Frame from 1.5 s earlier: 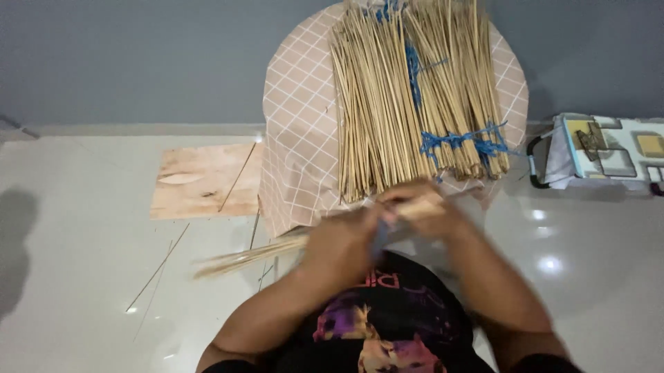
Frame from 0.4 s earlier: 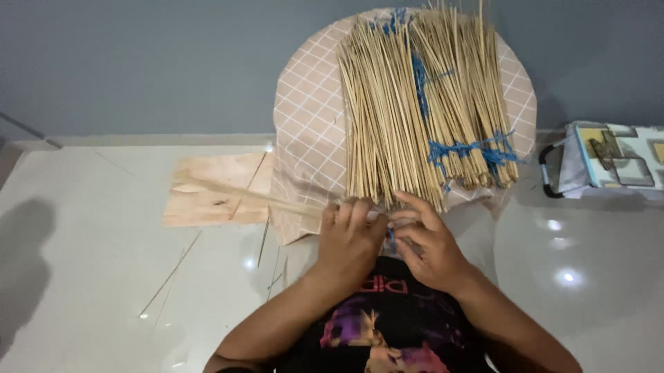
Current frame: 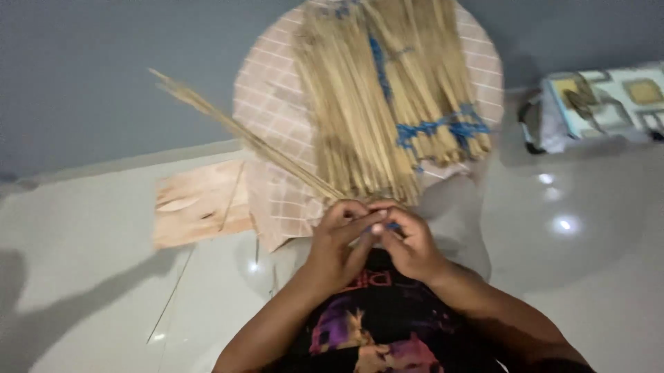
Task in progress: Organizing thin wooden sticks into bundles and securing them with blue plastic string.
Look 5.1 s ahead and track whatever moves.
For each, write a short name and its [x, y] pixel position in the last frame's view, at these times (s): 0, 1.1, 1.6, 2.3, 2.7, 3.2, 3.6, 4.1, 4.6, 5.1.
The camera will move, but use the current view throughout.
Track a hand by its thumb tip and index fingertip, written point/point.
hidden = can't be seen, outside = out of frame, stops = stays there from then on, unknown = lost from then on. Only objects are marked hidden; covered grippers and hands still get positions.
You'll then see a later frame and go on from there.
bundle of thin wooden sticks: [270, 153] [327, 138] [323, 146] [331, 162] [326, 152] [326, 152] [331, 152] [330, 155] [333, 150] [326, 150]
blue plastic string: [391, 226] [356, 182] [357, 184] [357, 209] stops
left hand: [381, 230]/[388, 213] [351, 182]/[345, 162] [357, 188]/[355, 181] [349, 205]/[346, 180] [353, 215]/[353, 200] [352, 208]/[352, 200] [355, 212]/[356, 206] [363, 214]/[354, 201] [358, 207]/[359, 200] [351, 200]/[338, 175]
right hand: [375, 226]/[376, 232] [362, 182]/[366, 161] [362, 186]/[356, 181] [364, 205]/[360, 202] [361, 205]/[355, 203] [367, 202]/[361, 199] [367, 201]/[360, 199] stops

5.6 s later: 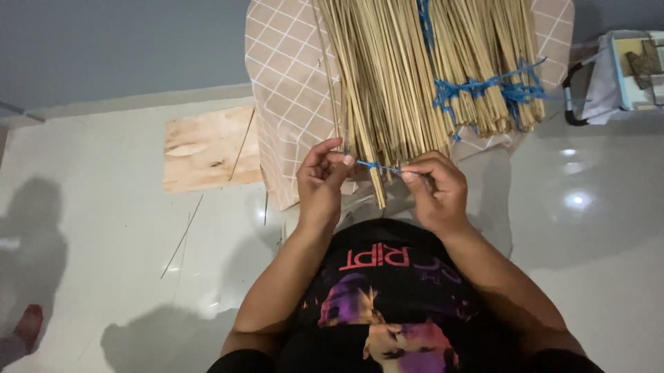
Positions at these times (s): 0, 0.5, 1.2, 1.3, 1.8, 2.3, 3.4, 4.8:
bundle of thin wooden sticks: [355, 109] [357, 106] outside [528, 0] [513, 18] [519, 15] [519, 15] hidden
blue plastic string: [375, 166] [391, 170] [521, 69] [530, 61] [517, 82] [533, 82] [533, 82] hidden
bunch of thin wooden sticks: hidden hidden hidden hidden hidden hidden [238, 45] [444, 41]
left hand: [353, 159]/[339, 139] [379, 163]/[376, 171] [336, 159]/[326, 153] [337, 163]/[329, 156] [344, 165]/[338, 146] [343, 156]/[333, 146] [256, 168]/[252, 171] [352, 160]/[368, 169]
right hand: [407, 170]/[403, 171] [390, 186]/[396, 166] [529, 101]/[534, 65] [538, 87]/[537, 60] [515, 97]/[521, 104] [550, 109]/[551, 100] [504, 135]/[505, 122] [415, 121]/[405, 118]

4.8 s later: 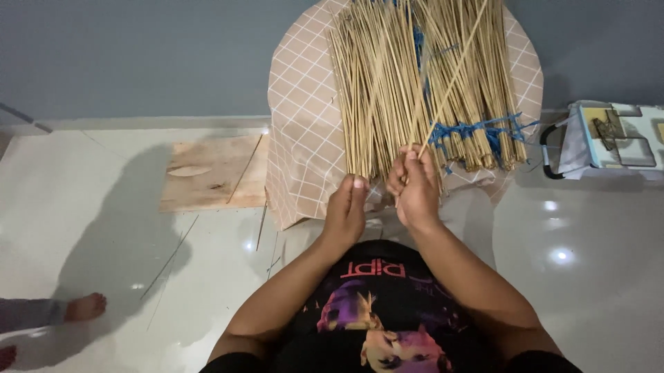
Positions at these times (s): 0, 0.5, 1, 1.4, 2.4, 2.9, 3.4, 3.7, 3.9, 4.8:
bunch of thin wooden sticks: [441, 88] [461, 98] [457, 92] [456, 89] [447, 92] [480, 84] [447, 87] [470, 123] [491, 104] [467, 94]
left hand: [356, 181]/[370, 190] [335, 183]/[331, 201] [352, 188]/[355, 201] [343, 183]/[348, 200] [335, 175]/[334, 182] [342, 185]/[338, 203] [337, 187]/[340, 200] [375, 205]/[376, 204] [336, 177]/[326, 186] [341, 185]/[341, 193]
right hand: [414, 152]/[405, 149] [425, 149]/[410, 155] [419, 149]/[404, 156] [418, 150]/[403, 157] [408, 154]/[391, 157] [430, 146]/[411, 155] [401, 154]/[382, 160] [408, 154]/[394, 167] [438, 146]/[419, 153] [414, 157]/[399, 167]

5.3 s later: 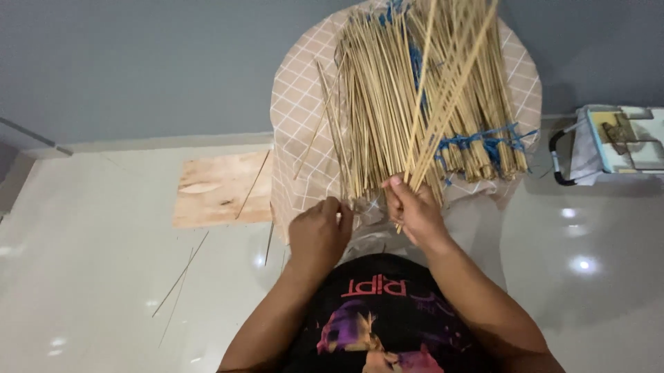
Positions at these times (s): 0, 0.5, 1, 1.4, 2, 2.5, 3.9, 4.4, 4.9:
bunch of thin wooden sticks: [443, 109] [403, 122] [406, 125] [405, 125] [407, 126] [433, 118] [482, 116] [460, 84] [319, 138]
left hand: [341, 205]/[336, 216] [373, 220]/[366, 217] [305, 173]/[293, 168] [288, 187]/[291, 184] [380, 204]/[376, 194] [334, 196]/[332, 211] [368, 210]/[365, 205] [349, 151]/[345, 157] [366, 184]/[359, 145]
right hand: [396, 179]/[384, 188] [373, 181]/[368, 204] [373, 196]/[373, 191] [376, 207]/[374, 195] [383, 187]/[373, 182] [405, 175]/[397, 180] [410, 164]/[400, 176] [408, 117]/[400, 139] [342, 212]/[347, 220]

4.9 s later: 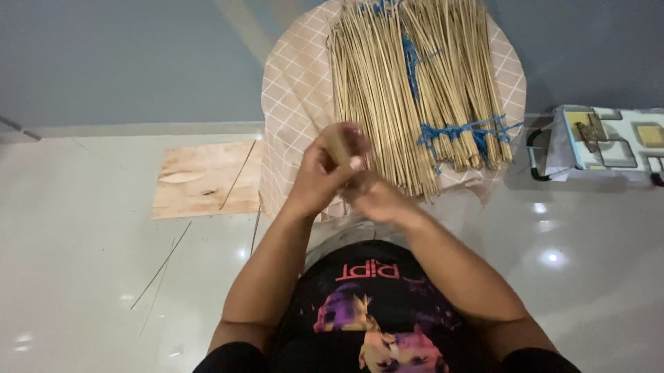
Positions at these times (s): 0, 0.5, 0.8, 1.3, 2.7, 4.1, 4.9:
bunch of thin wooden sticks: [316, 119] [260, 70] [283, 74] [252, 71] [261, 70] [284, 78] [337, 57]
left hand: [364, 165]/[357, 127] [288, 68]/[288, 102] [309, 92]/[305, 124] [297, 112]/[293, 142] [305, 109]/[310, 138] [312, 141]/[311, 145] [356, 133]/[347, 149]
right hand: [337, 196]/[342, 203] [360, 183]/[363, 155] [346, 190]/[341, 186] [340, 205]/[338, 196] [349, 193]/[341, 188] [606, 21]/[601, 24] [360, 105]/[383, 49]

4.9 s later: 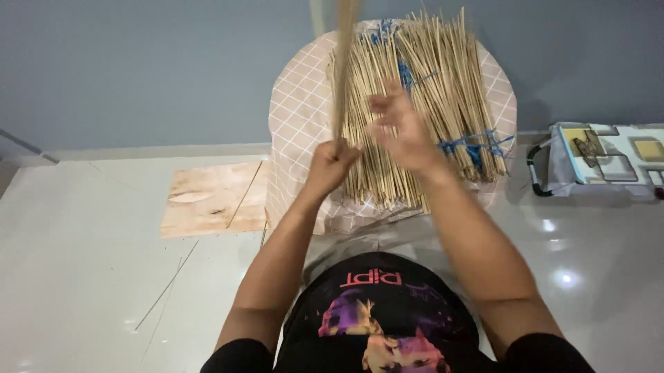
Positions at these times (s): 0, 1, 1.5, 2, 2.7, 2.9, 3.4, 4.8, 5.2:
bunch of thin wooden sticks: [341, 83] [201, 129] [214, 159] [232, 120] [279, 221] [280, 229] [276, 229] [288, 225] [292, 221]
blue plastic string: hidden hidden hidden hidden hidden hidden [413, 80] [398, 135] [382, 165]
left hand: [360, 151]/[351, 165] [288, 139]/[318, 153] [267, 147]/[290, 178] [315, 156]/[323, 193] [364, 207]/[357, 204] [350, 206]/[347, 206] [335, 188]/[328, 190] [371, 173]/[358, 189] [378, 195]/[366, 204]
right hand: [362, 124]/[383, 75] [328, 195]/[324, 153] [367, 173]/[365, 147] [352, 197]/[348, 223] [374, 205]/[377, 202] [370, 191]/[363, 196] [427, 102]/[430, 104] [400, 130]/[394, 125] [392, 113]/[387, 107]

